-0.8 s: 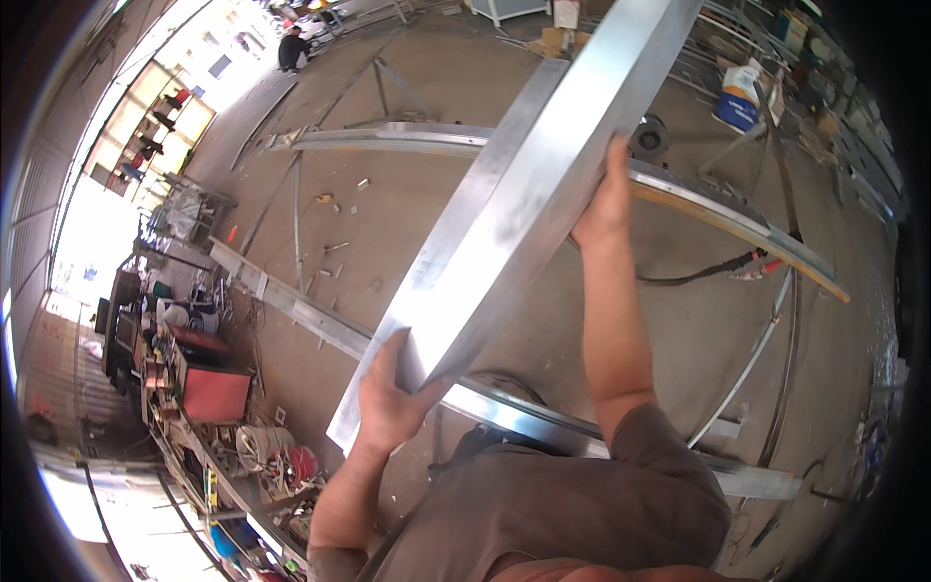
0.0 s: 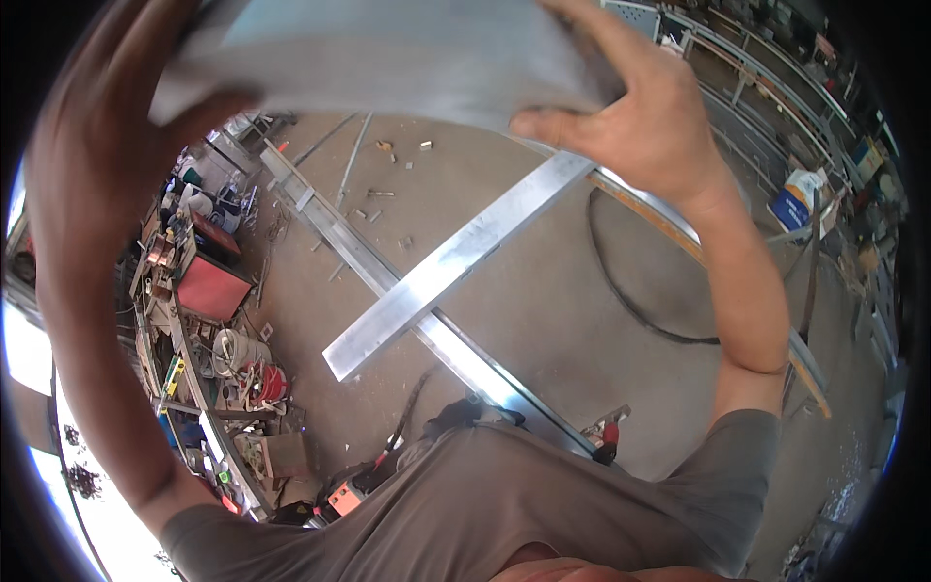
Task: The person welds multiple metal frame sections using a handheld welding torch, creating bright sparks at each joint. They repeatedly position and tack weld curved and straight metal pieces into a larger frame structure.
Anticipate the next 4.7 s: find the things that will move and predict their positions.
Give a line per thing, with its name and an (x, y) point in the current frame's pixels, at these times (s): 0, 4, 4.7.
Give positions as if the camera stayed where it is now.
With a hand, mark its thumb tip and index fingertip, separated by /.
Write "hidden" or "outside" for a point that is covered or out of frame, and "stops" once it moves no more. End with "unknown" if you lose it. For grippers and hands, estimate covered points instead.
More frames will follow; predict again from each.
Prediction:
long rectangular steel tube with holes: (386, 51) (520, 300) (556, 319)
left hand: (179, 126)/(185, 7) (366, 448)/(351, 400) (409, 435)/(389, 422)

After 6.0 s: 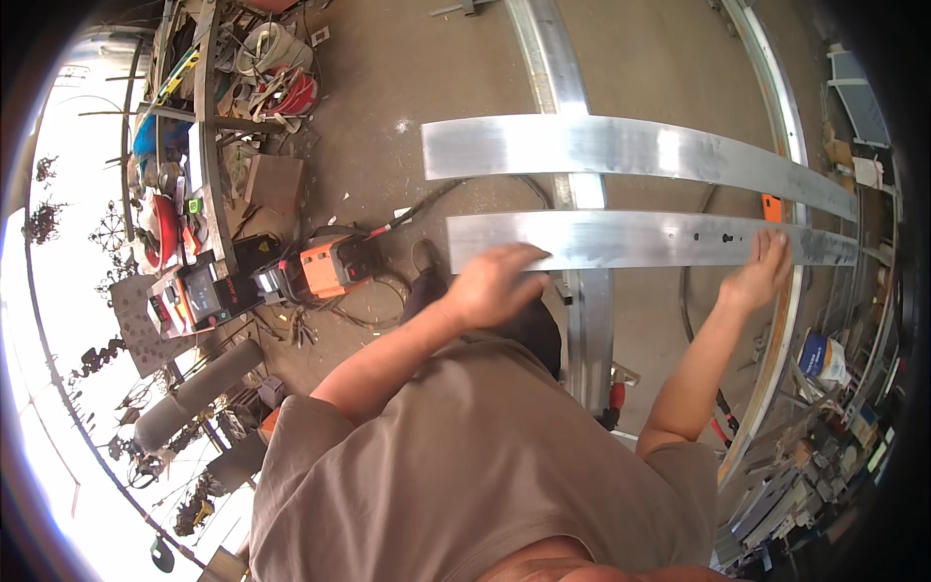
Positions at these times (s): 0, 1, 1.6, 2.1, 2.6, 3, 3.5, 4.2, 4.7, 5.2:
small rectangular metal plate: hidden hidden outside outside (225, 18) (192, 116) (330, 214) (596, 404) (609, 428) (610, 417)
small rectangular metal plate: hidden hidden outside outside (231, 18) (202, 112) (339, 208) (580, 329) (589, 320) (600, 341)
left hand: (541, 285)/(541, 258) (287, 198)/(303, 201) (284, 47)/(289, 50) (293, 25)/(297, 30) (214, 33)/(233, 33) (183, 133)/(200, 129) (294, 216)/(310, 199) (573, 338)/(573, 322) (581, 336)/(575, 315) (590, 395)/(611, 376)

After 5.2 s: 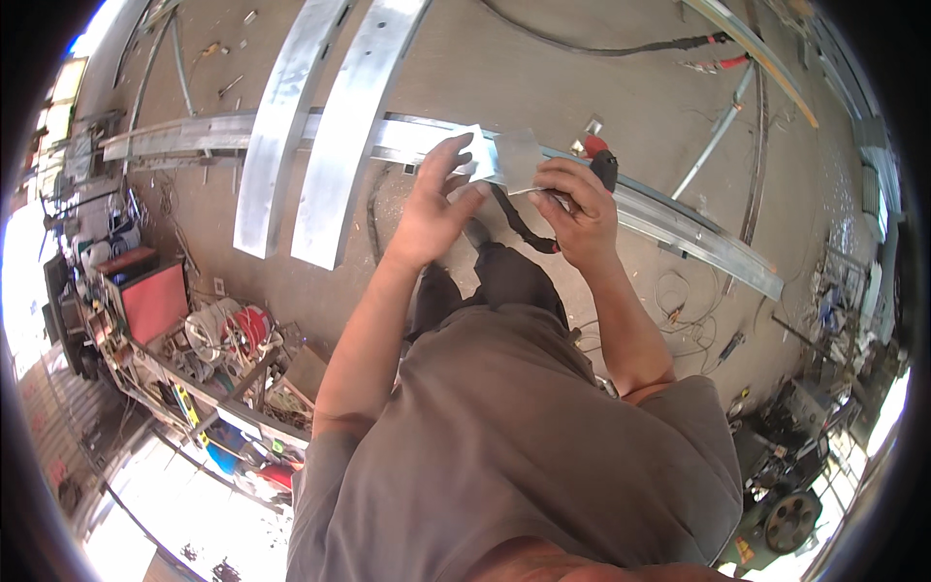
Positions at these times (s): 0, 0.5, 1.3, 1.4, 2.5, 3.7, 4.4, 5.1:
small rectangular metal plate: (516, 160) (429, 208) (387, 244) (386, 245) (287, 325) (322, 267) (326, 251) (326, 247)
left hand: (479, 179)/(467, 146) (435, 224)/(435, 216) (392, 238)/(388, 227) (390, 237)/(387, 228) (273, 321)/(284, 301) (311, 271)/(318, 260) (313, 254)/(322, 242) (321, 249)/(329, 242)
right hand: (532, 199)/(536, 181) (450, 201)/(447, 200) (404, 226)/(392, 209) (402, 228)/(389, 211) (282, 310)/(283, 293) (374, 257)/(369, 223) (427, 202)/(422, 177) (337, 261)/(331, 241)

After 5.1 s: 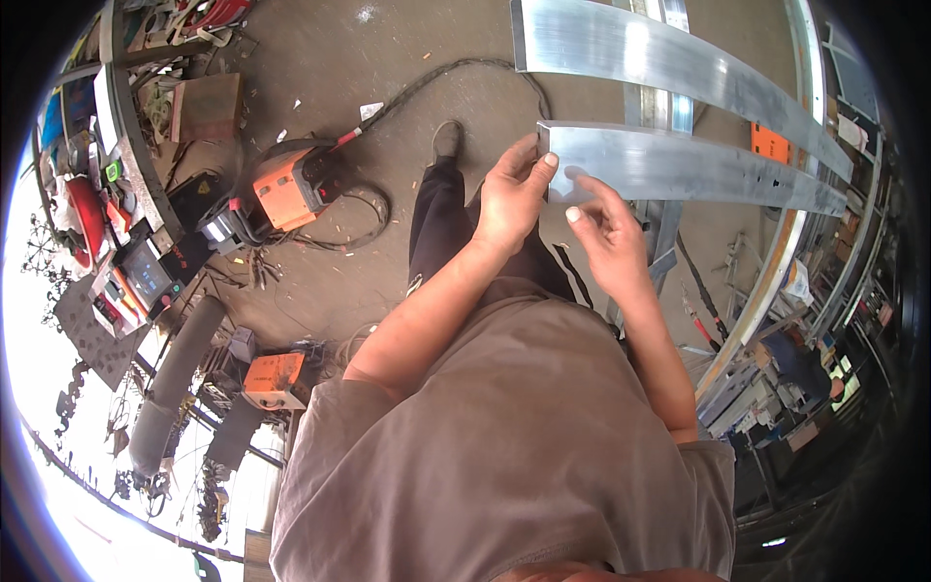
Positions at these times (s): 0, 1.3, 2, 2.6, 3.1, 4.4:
small rectangular metal plate: (544, 150) (545, 152) (542, 146) (525, 147) (489, 132) (534, 143)
handheld welding torch with red grip: hidden hidden hidden hidden (627, 288) (732, 317)
left hand: (553, 157)/(539, 139) (556, 157)/(539, 136) (551, 159)/(532, 138) (534, 158)/(520, 136) (507, 148)/(486, 137) (550, 169)/(529, 138)
right hand: (570, 212)/(578, 180) (563, 208)/(569, 178) (557, 206)/(565, 176) (670, 266)/(682, 253) (647, 294)/(631, 294) (702, 375)/(707, 331)

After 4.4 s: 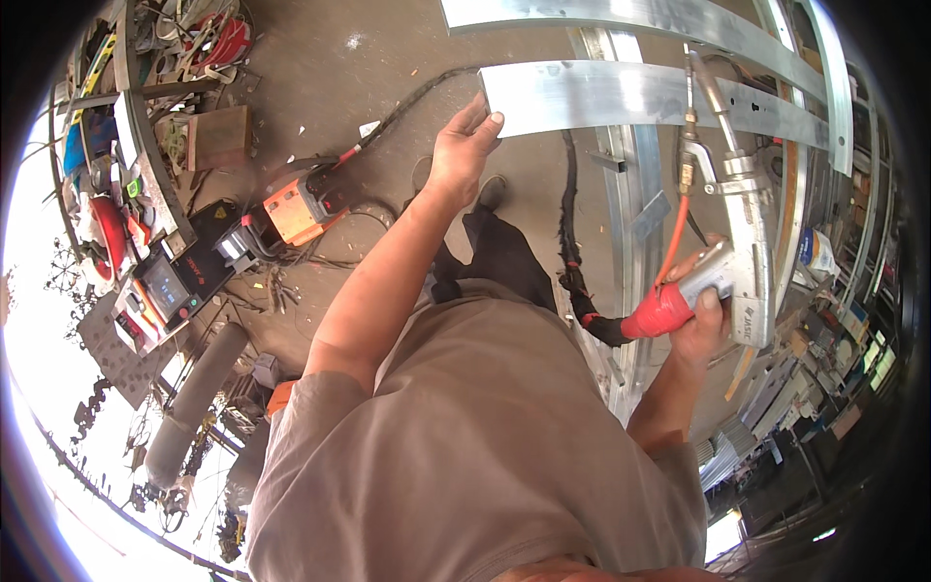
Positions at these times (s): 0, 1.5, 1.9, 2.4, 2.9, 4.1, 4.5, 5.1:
handheld welding torch with red grip: (739, 240) (675, 200) (672, 189) (625, 199) (616, 201) (593, 201) (597, 201) (601, 201)
left hand: (501, 115)/(485, 100) (506, 115)/(489, 104) (495, 116)/(487, 106) (501, 114)/(489, 101) (510, 136)/(488, 97) (508, 142)/(488, 93) (515, 141)/(492, 91) (514, 133)/(492, 94)
right hand: (708, 286)/(705, 242) (638, 244)/(640, 196) (629, 233)/(624, 184) (594, 245)/(606, 192) (594, 242)/(591, 212) (573, 245)/(590, 193) (573, 244)/(590, 194) (577, 244)/(586, 203)

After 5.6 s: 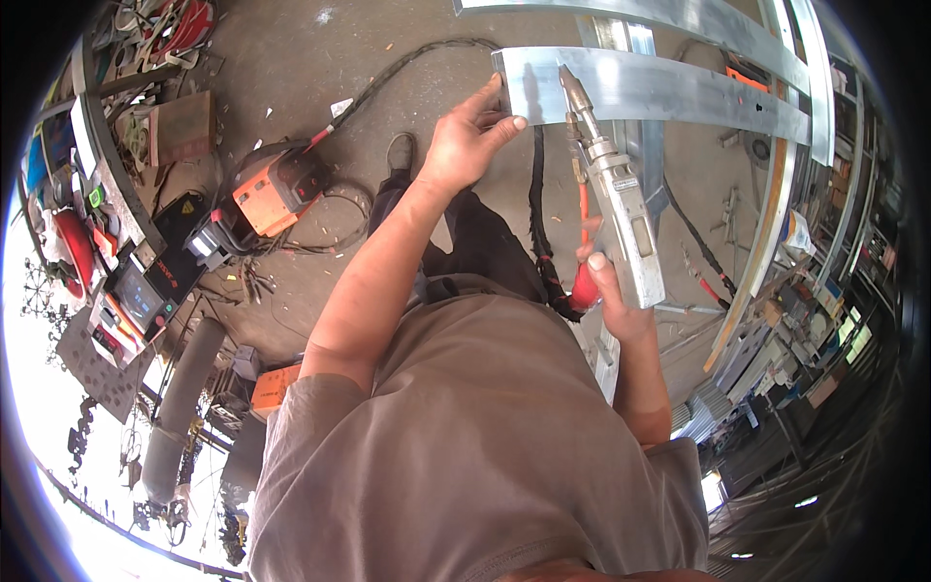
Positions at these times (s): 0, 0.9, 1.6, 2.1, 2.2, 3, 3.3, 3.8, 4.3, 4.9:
handheld welding torch with red grip: (623, 211) (627, 212) (628, 214) (627, 212) (627, 212) (624, 213) (605, 202) (594, 180) stops
left hand: (524, 124)/(492, 79) (520, 114)/(495, 89) (523, 118)/(494, 86) (508, 106)/(493, 87) (511, 108)/(493, 87) (510, 107)/(490, 86) (513, 108)/(496, 88) stops
right hand: (597, 254)/(599, 214) (605, 256)/(603, 220) (605, 256)/(603, 220) (603, 255)/(599, 221) (602, 255)/(599, 221) (599, 256)/(601, 217) (587, 243)/(592, 205) (578, 213)/(573, 194) stops

